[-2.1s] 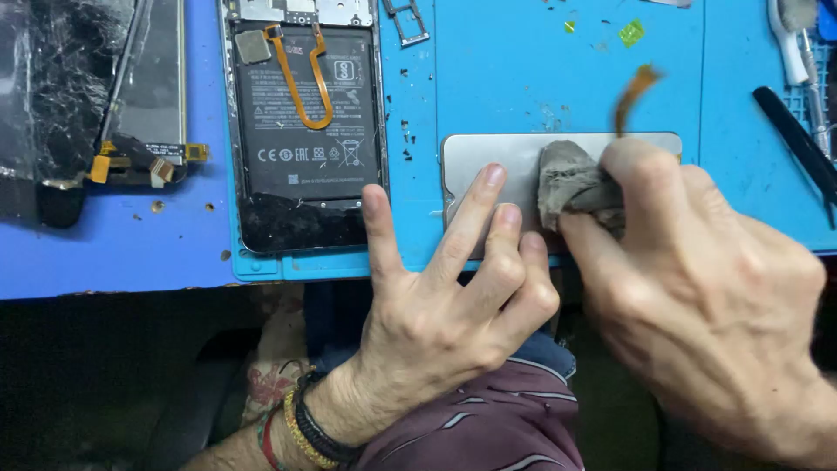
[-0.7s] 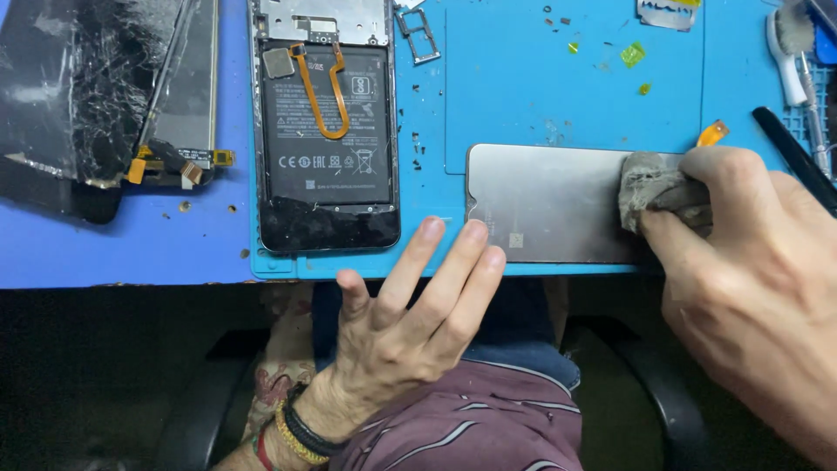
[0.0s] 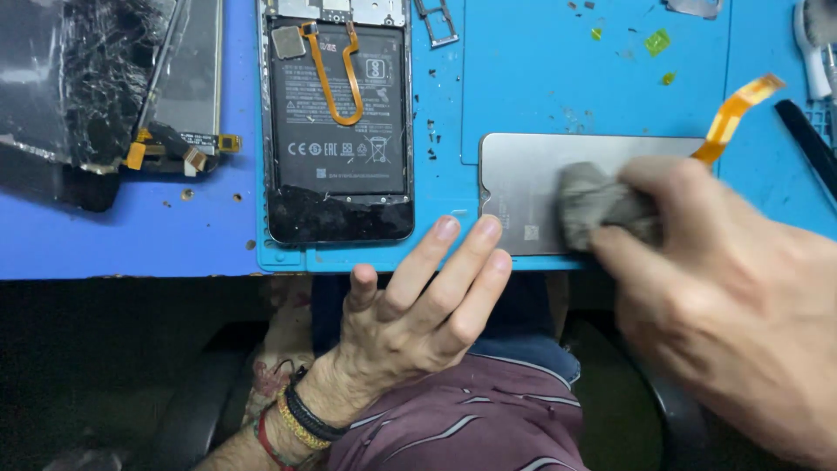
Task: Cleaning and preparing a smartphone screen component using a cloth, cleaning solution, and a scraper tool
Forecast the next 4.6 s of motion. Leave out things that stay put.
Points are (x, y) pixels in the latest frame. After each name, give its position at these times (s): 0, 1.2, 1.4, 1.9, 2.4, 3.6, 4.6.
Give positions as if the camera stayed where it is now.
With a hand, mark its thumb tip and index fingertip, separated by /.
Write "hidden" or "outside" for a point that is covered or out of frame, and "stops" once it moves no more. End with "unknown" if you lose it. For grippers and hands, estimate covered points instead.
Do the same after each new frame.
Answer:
gray cleaning cloth: (599, 207) (558, 261) (566, 191) (567, 158) (564, 260) (530, 188) (618, 407)
silver-backed phone screen with orange flex cable: (595, 195) (603, 193) (603, 192) (593, 192) (612, 195) stops
left hand: (496, 263)/(505, 268) (501, 271)/(511, 264) (499, 268)/(513, 262) (486, 275)/(513, 260) (487, 289)/(513, 262) (478, 278)/(493, 296) (487, 287)/(505, 283)
right hand: (661, 258)/(612, 237) (606, 286)/(580, 303) (600, 226)/(594, 232) (621, 189)/(587, 202) (627, 296)/(588, 289) (590, 229)/(568, 236) (632, 420)/(655, 431)

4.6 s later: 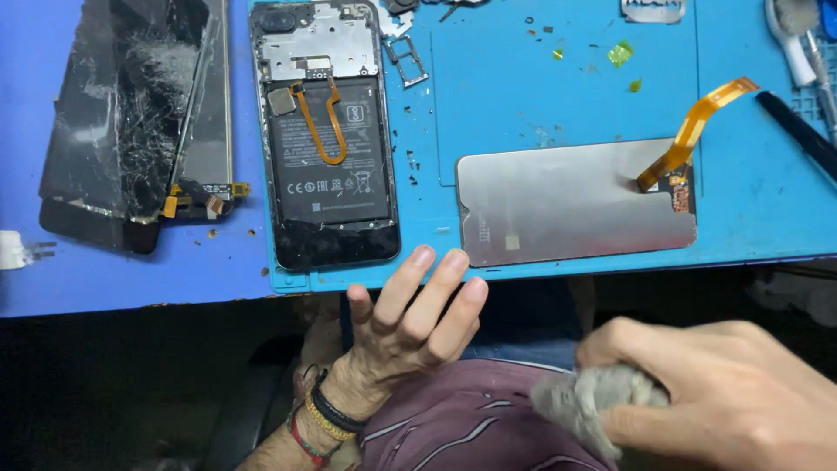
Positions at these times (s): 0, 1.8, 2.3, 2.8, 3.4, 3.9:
gray cleaning cloth: (595, 403) hidden hidden outside (532, 468) outside

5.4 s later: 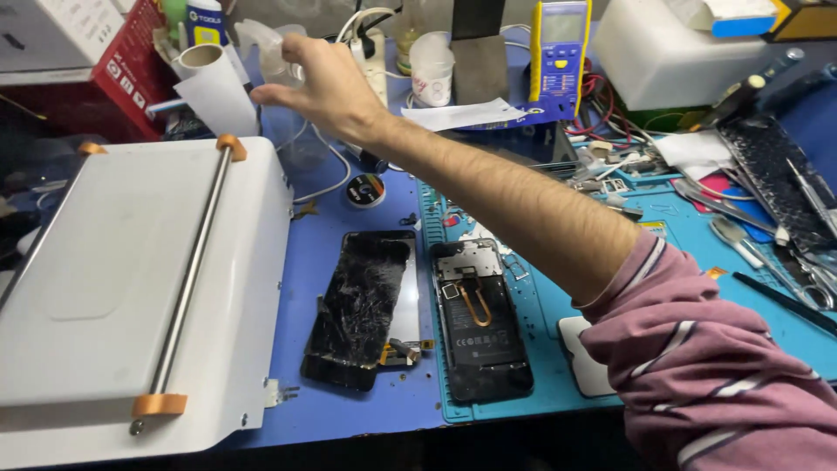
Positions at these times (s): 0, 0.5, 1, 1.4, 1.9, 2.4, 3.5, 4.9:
gray cleaning cloth: hidden hidden outside (710, 461) (771, 460) outside (650, 386) (617, 383)
clear spray bottle: (290, 105) (311, 117) (311, 117) hidden hidden hidden hidden hidden
right hand: (249, 95)/(285, 72) (596, 316)/(596, 297) outside (750, 451)/(713, 464) outside outside (672, 397)/(660, 384) (642, 398)/(637, 387)

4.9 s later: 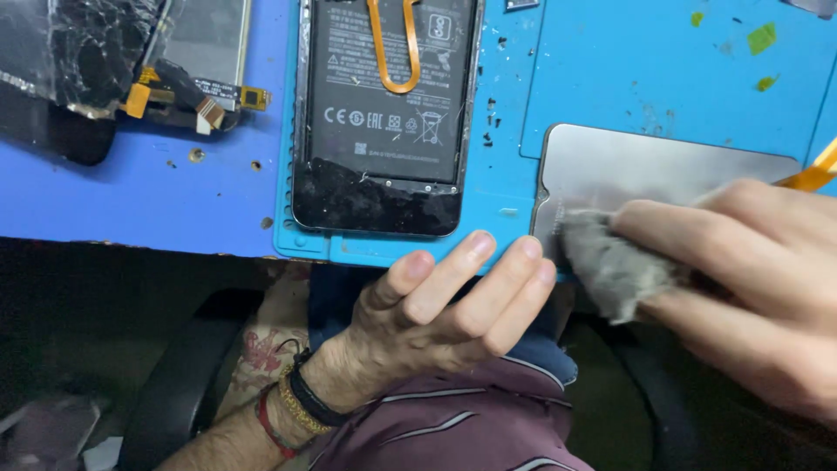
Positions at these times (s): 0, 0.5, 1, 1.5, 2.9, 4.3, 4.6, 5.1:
gray cleaning cloth: (615, 262) (631, 265) (662, 237) (656, 228) (632, 195) (593, 186) (592, 211) (612, 183)
left hand: (542, 265)/(548, 273) (540, 263)/(545, 277) (543, 261)/(550, 275) (542, 265)/(550, 278) (538, 267)/(546, 277) (536, 264)/(544, 279) (536, 274)/(547, 279) (531, 303)/(534, 309)
right hand: (649, 301)/(642, 277) (668, 292)/(644, 270) (714, 258)/(679, 251) (689, 257)/(675, 246) (696, 216)/(670, 226) (638, 196)/(622, 218) (650, 232)/(638, 253) (675, 202)/(629, 200)

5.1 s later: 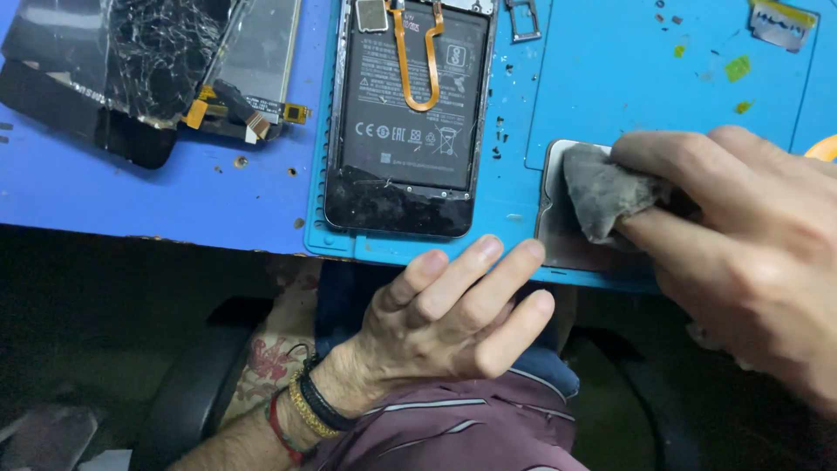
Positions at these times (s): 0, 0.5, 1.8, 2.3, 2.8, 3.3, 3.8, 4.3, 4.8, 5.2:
gray cleaning cloth: (608, 192) (602, 243) (600, 283) (592, 258) (599, 205) (595, 223) (598, 226) (586, 241) (584, 239) (591, 183)
left hand: (536, 299)/(540, 302) (523, 291)/(530, 300) (531, 290)/(538, 295) (516, 296)/(521, 301) (511, 290)/(520, 299) (510, 288)/(519, 301) (523, 285)/(531, 297) (526, 292)/(530, 295) (529, 297)/(531, 299) (521, 284)/(530, 295)
right hand: (664, 208)/(624, 207) (639, 256)/(618, 262) (644, 305)/(614, 283) (632, 282)/(598, 266) (634, 237)/(631, 234) (643, 225)/(629, 239) (648, 247)/(618, 226) (634, 255)/(598, 237) (635, 245)/(637, 264) (643, 192)/(641, 221)

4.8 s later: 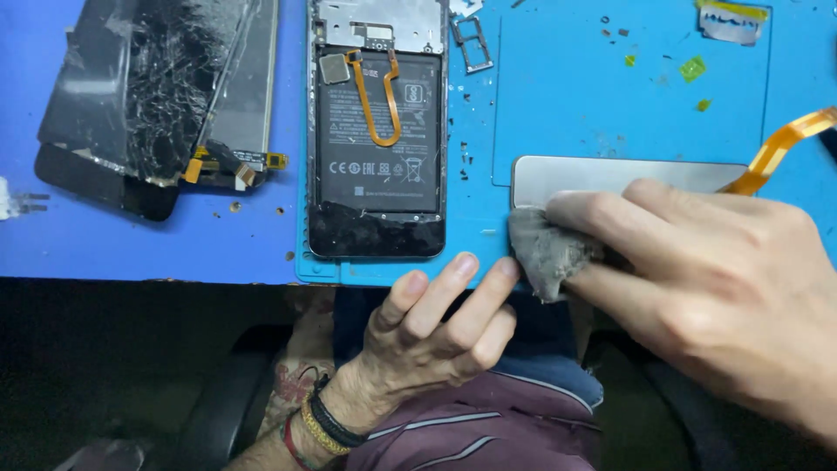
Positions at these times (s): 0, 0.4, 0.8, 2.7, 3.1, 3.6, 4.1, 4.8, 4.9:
gray cleaning cloth: (549, 251) (555, 197) (553, 282) outside outside stops
thin metal scraper tool: hidden hidden hidden outside outside outside outside (776, 281) (809, 260)
silver-backed phone screen with orange flex cable: (615, 181) (615, 181) (615, 181) (615, 181) (691, 212) (681, 204) (712, 193) (616, 240) (624, 239)
left hand: (504, 310)/(506, 312) (498, 298)/(505, 308) (504, 302)/(508, 305) outside outside (836, 290)/(817, 183) outside/(816, 182) (686, 249)/(681, 161) (695, 244)/(695, 166)
right hand: (584, 255)/(595, 272) (597, 204)/(599, 230) (583, 286)/(591, 292) outside outside outside (809, 258)/(790, 242) (824, 340)/(796, 286) outside/(823, 267)

